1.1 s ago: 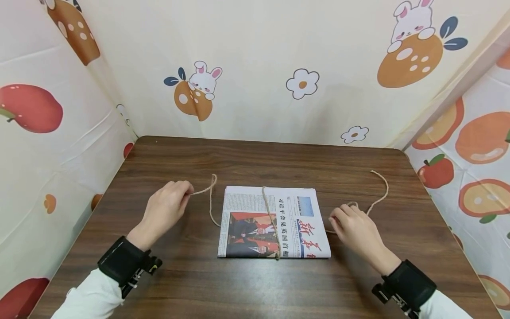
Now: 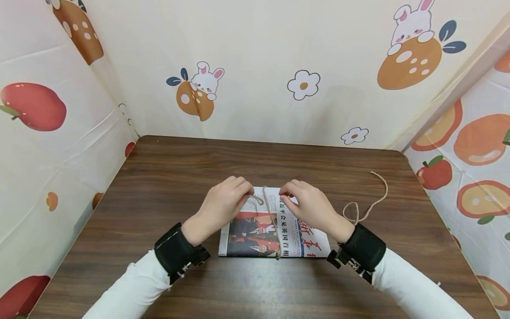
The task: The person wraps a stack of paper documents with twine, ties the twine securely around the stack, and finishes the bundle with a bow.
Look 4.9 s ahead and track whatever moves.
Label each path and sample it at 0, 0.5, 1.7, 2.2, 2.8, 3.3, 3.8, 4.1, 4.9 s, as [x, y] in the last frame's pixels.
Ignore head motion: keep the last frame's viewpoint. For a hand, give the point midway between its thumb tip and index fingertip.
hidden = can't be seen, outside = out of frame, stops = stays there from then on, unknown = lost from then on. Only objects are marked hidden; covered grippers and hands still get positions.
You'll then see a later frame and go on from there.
left hand: [251, 196] [269, 203] [237, 208] [234, 212] [235, 217] [236, 218] [236, 218] [237, 218] [238, 212]
right hand: [281, 198] [272, 207] [313, 199] [329, 189] [344, 185] [343, 186] [342, 193] [342, 204] [376, 201]

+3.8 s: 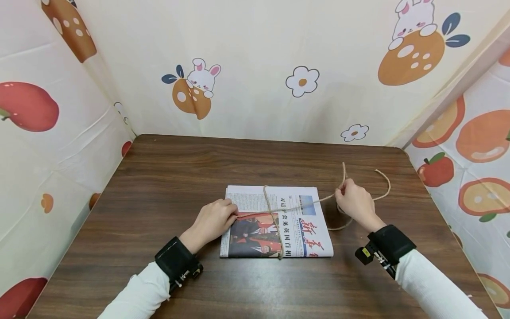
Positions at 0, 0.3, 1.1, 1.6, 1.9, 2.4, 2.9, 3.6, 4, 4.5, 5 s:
left hand: [236, 218] [237, 218] [237, 212] [236, 213] [235, 214] [234, 212] [235, 210] [254, 186] [256, 191] [251, 190] [247, 193]
right hand: [344, 192] [343, 203] [377, 200] [375, 209] [386, 201] [394, 160] [350, 143] [288, 169] [290, 171] [302, 169] [289, 179]

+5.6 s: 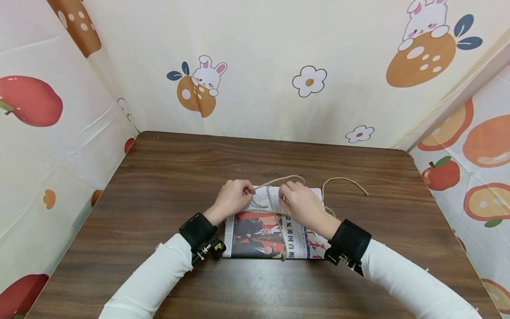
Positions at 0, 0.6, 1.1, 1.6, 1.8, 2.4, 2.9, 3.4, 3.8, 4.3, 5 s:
left hand: [252, 195] [253, 200] [256, 206] [264, 212] [263, 212] [264, 210] [280, 222] [279, 223] [281, 225] [282, 229] [265, 244]
right hand: [281, 199] [280, 226] [278, 224] [277, 225] [279, 223] [288, 225] [292, 223] [303, 214] [322, 198] [319, 204] [326, 201]

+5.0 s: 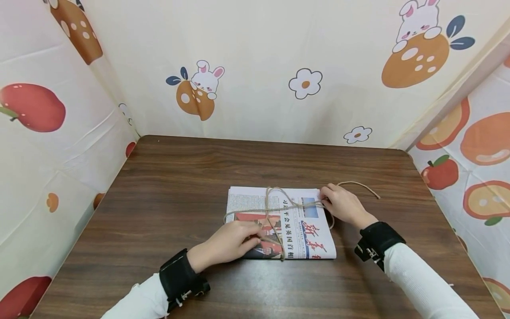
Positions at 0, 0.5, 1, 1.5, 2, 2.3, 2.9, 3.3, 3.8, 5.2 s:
folded newspaper stack: [278, 223] [278, 223] [278, 223] [278, 223] [278, 223] [278, 223] [278, 223] [278, 223] [277, 223] [276, 213]
left hand: [262, 243] [244, 248] [227, 233] [214, 214] [216, 211] [221, 224] [237, 235] [238, 234] [241, 238] [270, 258]
right hand: [324, 202] [326, 199] [326, 200] [321, 201] [313, 203] [312, 204] [300, 212] [295, 227] [295, 221] [283, 197]

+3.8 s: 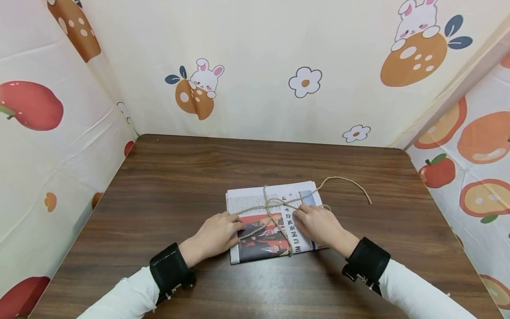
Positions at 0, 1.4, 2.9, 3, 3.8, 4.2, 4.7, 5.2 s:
folded newspaper stack: [277, 222] [276, 212] [279, 208] stops
left hand: [242, 237] [271, 256] [262, 188] [263, 189] [247, 195] [238, 201] [239, 203] [241, 204]
right hand: [296, 219] [283, 196] [287, 213] [288, 213] [299, 205] [309, 202] [325, 203] [334, 203]

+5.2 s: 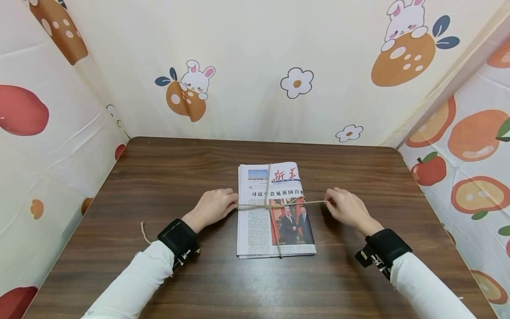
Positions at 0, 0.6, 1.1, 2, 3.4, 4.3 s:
left hand: [234, 206] [244, 201] [254, 198] [251, 204] [245, 195] [240, 205]
right hand: [328, 204] [314, 198] [290, 201] [304, 200] [320, 197] [327, 197]

